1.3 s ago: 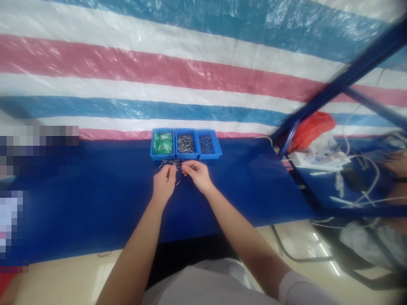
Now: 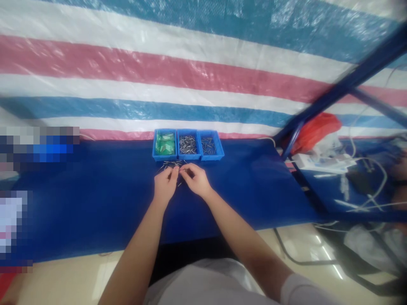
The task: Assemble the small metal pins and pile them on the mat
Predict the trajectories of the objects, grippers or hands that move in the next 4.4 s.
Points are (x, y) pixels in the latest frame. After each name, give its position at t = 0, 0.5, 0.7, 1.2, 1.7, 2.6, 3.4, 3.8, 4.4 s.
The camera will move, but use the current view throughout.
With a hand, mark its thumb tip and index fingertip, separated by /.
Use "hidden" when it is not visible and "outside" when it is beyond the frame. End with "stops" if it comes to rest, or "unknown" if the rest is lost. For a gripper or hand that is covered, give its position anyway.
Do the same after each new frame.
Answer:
small metal pin: (179, 168) (183, 169) (183, 169) (179, 168) (183, 169) (208, 157) hidden hidden hidden
left hand: (177, 168)/(177, 178) (181, 171)/(180, 170) (182, 172)/(181, 171) (177, 169)/(178, 176) (181, 171)/(181, 170) (178, 169)/(179, 174) (177, 169)/(179, 173) (179, 169)/(181, 173) (183, 172)/(183, 171)
right hand: (181, 171)/(180, 171) (184, 168)/(182, 174) (185, 167)/(184, 177) (180, 172)/(178, 172) (184, 167)/(186, 167) (209, 154)/(212, 156) (186, 171)/(182, 169) (189, 167)/(183, 164) (184, 168)/(182, 164)

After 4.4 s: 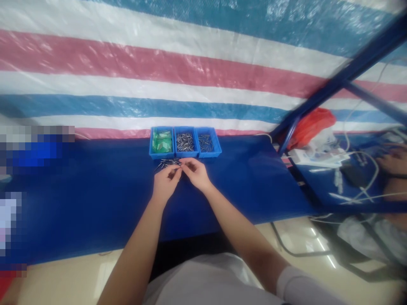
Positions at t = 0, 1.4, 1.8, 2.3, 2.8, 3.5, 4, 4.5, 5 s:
small metal pin: (181, 165) (180, 164) (179, 165) (178, 165) (178, 165) (180, 165) (182, 167) (196, 159) hidden
right hand: (181, 165)/(179, 162) (181, 166)/(180, 165) (179, 167)/(179, 166) (180, 167)/(179, 166) (180, 167)/(178, 166) (180, 166)/(182, 164) (182, 167)/(183, 166) (199, 153)/(199, 153) (180, 171)/(176, 164)

